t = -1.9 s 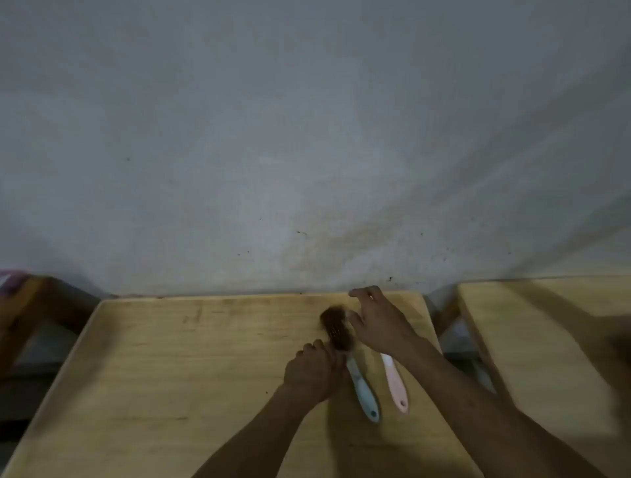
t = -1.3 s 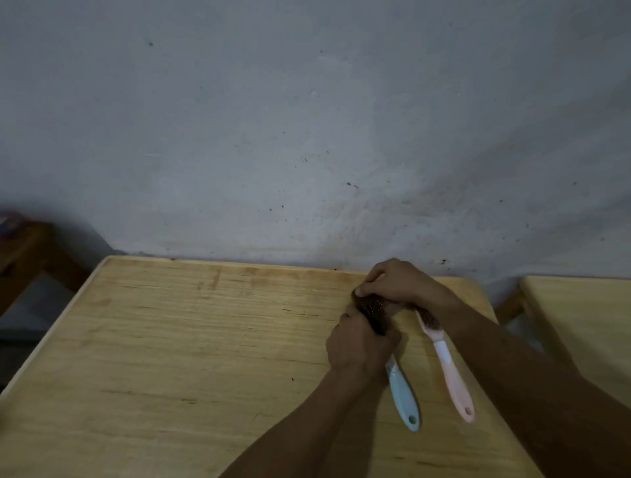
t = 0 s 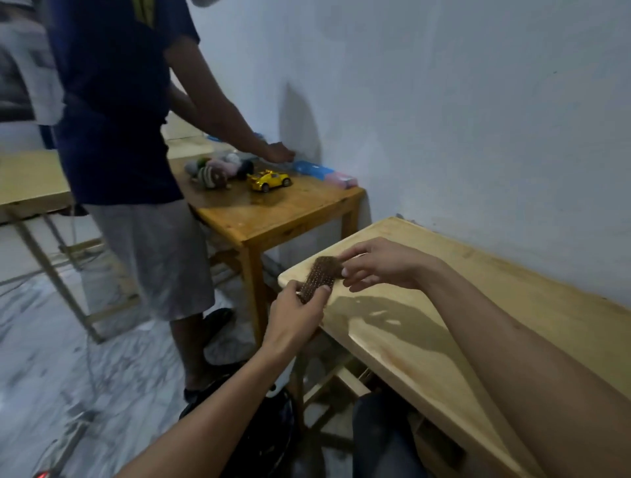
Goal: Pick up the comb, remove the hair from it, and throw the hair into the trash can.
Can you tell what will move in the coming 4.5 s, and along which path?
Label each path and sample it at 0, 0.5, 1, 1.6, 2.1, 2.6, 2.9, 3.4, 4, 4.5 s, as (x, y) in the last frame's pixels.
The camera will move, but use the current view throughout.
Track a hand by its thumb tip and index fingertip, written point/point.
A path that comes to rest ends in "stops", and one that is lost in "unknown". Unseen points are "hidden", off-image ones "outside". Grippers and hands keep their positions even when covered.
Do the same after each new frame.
light blue hairbrush: (309, 294) (198, 385) (191, 423) (211, 408) (188, 432) (195, 435) (204, 428) (180, 443) (189, 434) (194, 428)
clump of brown hair: (321, 275) (210, 360) (213, 389) (227, 384) (209, 404) (207, 410) (221, 403) (205, 410) (203, 402) (212, 398)
left hand: (326, 281)/(317, 288) (219, 363)/(204, 384) (210, 400)/(191, 424) (229, 387)/(212, 406) (208, 410)/(182, 440) (210, 414)/(189, 440) (222, 410)/(200, 436) (199, 420)/(171, 455) (202, 425)/(186, 439) (207, 414)/(198, 440)
right hand: (346, 272)/(338, 267) (233, 349)/(234, 347) (244, 359)/(244, 363) (244, 363)/(245, 366) (249, 345)/(253, 354) (220, 382)/(224, 403) (239, 374)/(240, 383) (245, 338)/(258, 342) (219, 373)/(218, 364) (216, 369)/(224, 380)

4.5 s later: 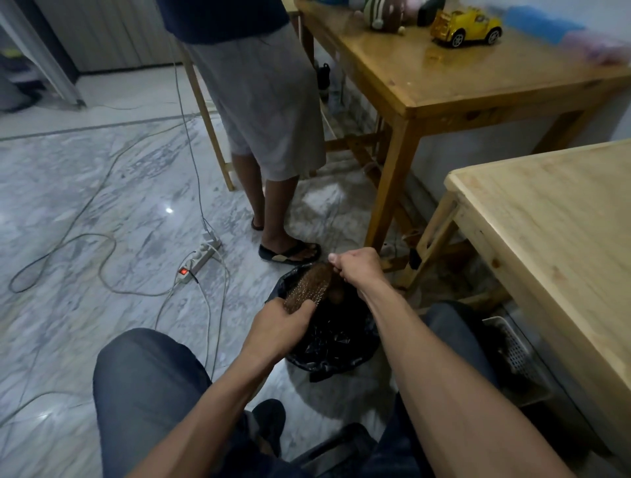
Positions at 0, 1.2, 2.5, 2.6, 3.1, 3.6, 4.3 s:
light blue hairbrush: (295, 304) (295, 303) (283, 297) (288, 297) (301, 297) (290, 291) (291, 289)
clump of brown hair: (317, 283) (318, 283) (317, 283) (317, 283) (332, 286) (325, 277) (326, 282)
left hand: (310, 298)/(297, 318) (310, 302)/(292, 315) (297, 296)/(275, 313) (303, 296)/(284, 314) (315, 293)/(298, 320) (305, 288)/(284, 314) (305, 285)/(294, 312)
right hand: (327, 255)/(332, 269) (332, 252)/(336, 259) (348, 251)/(342, 243) (345, 242)/(335, 240) (346, 245)/(346, 260) (333, 224)/(336, 249) (325, 261)/(326, 264)

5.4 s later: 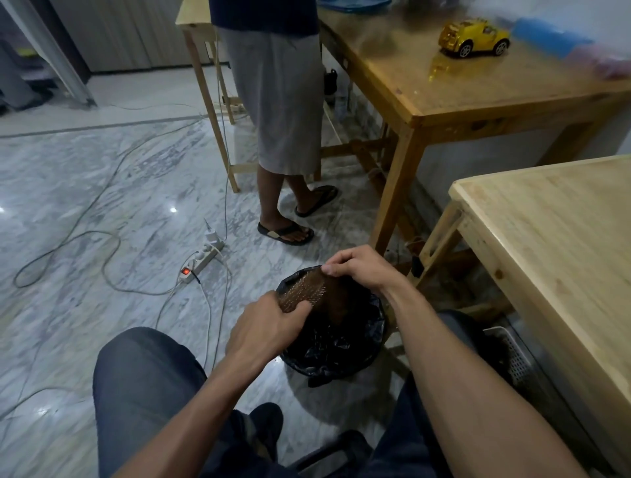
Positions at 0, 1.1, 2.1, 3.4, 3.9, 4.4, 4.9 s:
light blue hairbrush: (290, 302) (290, 312) (282, 309) (289, 295) (273, 293) (282, 297) (280, 312)
clump of brown hair: (320, 291) (325, 290) (325, 289) (320, 285) (319, 280) (319, 292) (326, 278)
left hand: (305, 299)/(284, 315) (305, 316)/(291, 324) (295, 303)/(281, 319) (297, 296)/(285, 313) (280, 296)/(264, 310) (297, 292)/(284, 314) (289, 332)/(276, 330)
right hand: (322, 270)/(324, 271) (347, 256)/(347, 264) (346, 247)/(351, 264) (319, 258)/(314, 258) (344, 253)/(343, 264) (320, 271)/(323, 270) (350, 254)/(352, 255)

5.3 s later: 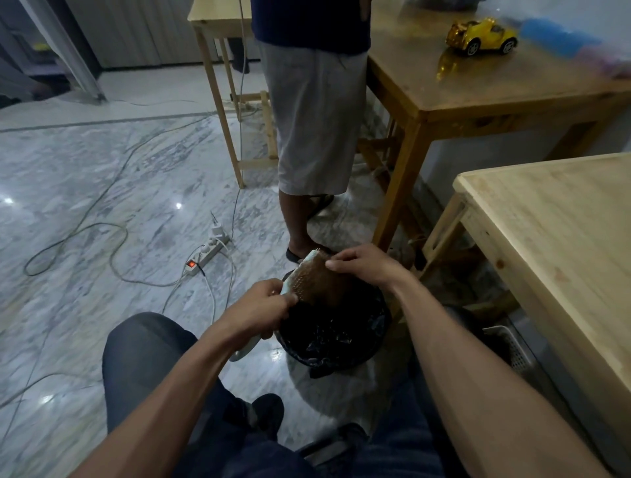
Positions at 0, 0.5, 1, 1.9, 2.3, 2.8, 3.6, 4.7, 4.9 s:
light blue hairbrush: (288, 288) (284, 296) (289, 292) (297, 284) (288, 283) (284, 278) (285, 291) (290, 294) (279, 301)
clump of brown hair: (321, 280) (330, 275) (325, 277) (329, 274) (333, 274) (306, 270) (322, 287) (338, 270) (344, 267)
left hand: (295, 297)/(291, 303) (293, 310)/(285, 307) (292, 308)/(286, 307) (304, 304)/(291, 298) (294, 302)/(277, 292) (294, 295)/(291, 292) (290, 311)/(291, 310) (295, 311)/(290, 310) (278, 318)/(279, 321)
right hand: (325, 262)/(326, 262) (349, 245)/(350, 253) (329, 255)/(323, 252) (359, 255)/(354, 278) (377, 249)/(370, 273) (307, 266)/(306, 251) (334, 281)/(330, 279) (348, 242)/(348, 248) (371, 240)/(374, 246)

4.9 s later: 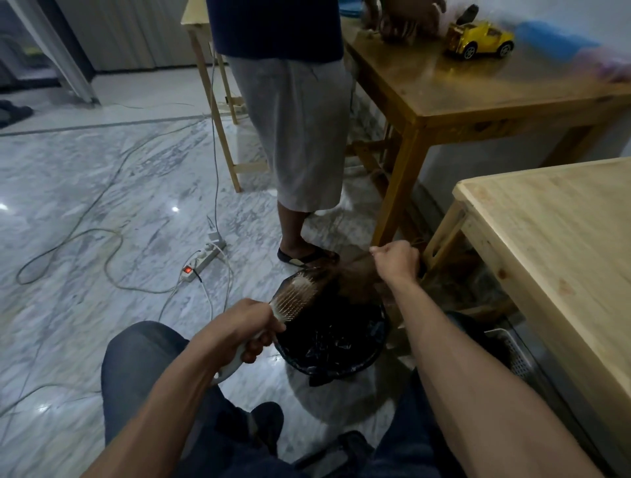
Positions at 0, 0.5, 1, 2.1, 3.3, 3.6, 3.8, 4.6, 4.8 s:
light blue hairbrush: (277, 311) (272, 307) (264, 296) (279, 281) (288, 293) (286, 290) (282, 285) (283, 285) (269, 283)
clump of brown hair: (343, 276) (311, 298) (316, 296) (345, 323) (340, 317) (337, 315) (343, 306) (327, 299) (337, 289)
left hand: (276, 329)/(277, 333) (272, 322)/(273, 320) (266, 314)/(266, 314) (277, 298)/(273, 295) (288, 309)/(278, 302) (285, 306)/(279, 301) (283, 300)/(272, 293) (282, 302)/(277, 301) (274, 297)/(269, 296)
right hand: (369, 246)/(373, 252) (337, 285)/(322, 250) (351, 264)/(353, 278) (356, 272)/(348, 282) (329, 268)/(326, 258) (322, 270)/(321, 283) (335, 258)/(333, 271) (314, 273)/(321, 284) (337, 270)/(341, 283)

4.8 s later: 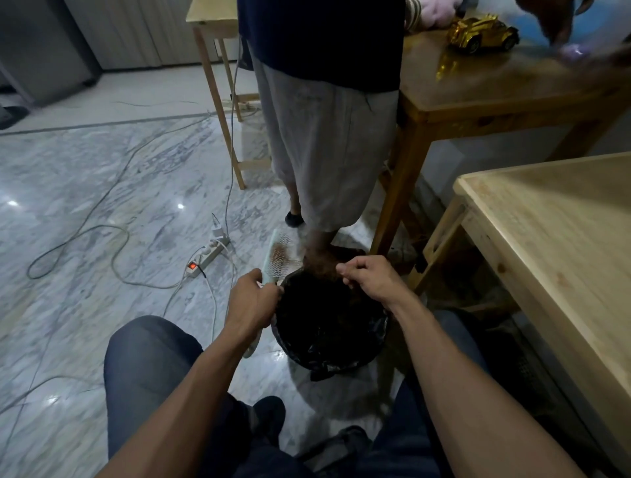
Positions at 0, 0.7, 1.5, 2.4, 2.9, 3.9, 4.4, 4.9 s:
light blue hairbrush: (270, 277) (266, 268) (280, 280) (270, 280) (305, 281) (279, 279) (289, 276) (279, 266)
clump of brown hair: (337, 283) (338, 294) (349, 302) (333, 313) (333, 313) (333, 313) (333, 313) hidden
left hand: (276, 291)/(270, 290) (276, 281)/(275, 278) (282, 295)/(274, 292) (274, 294)/(273, 292) (308, 289)/(311, 279) (278, 284)/(276, 279) (280, 286)/(292, 274) (279, 270)/(273, 262)
right hand: (338, 265)/(341, 278) (342, 267)/(342, 275) (344, 259)/(342, 270) (349, 258)/(343, 267) (324, 260)/(321, 248) (336, 284)/(330, 257) (318, 268)/(316, 269) (344, 279)/(330, 260)

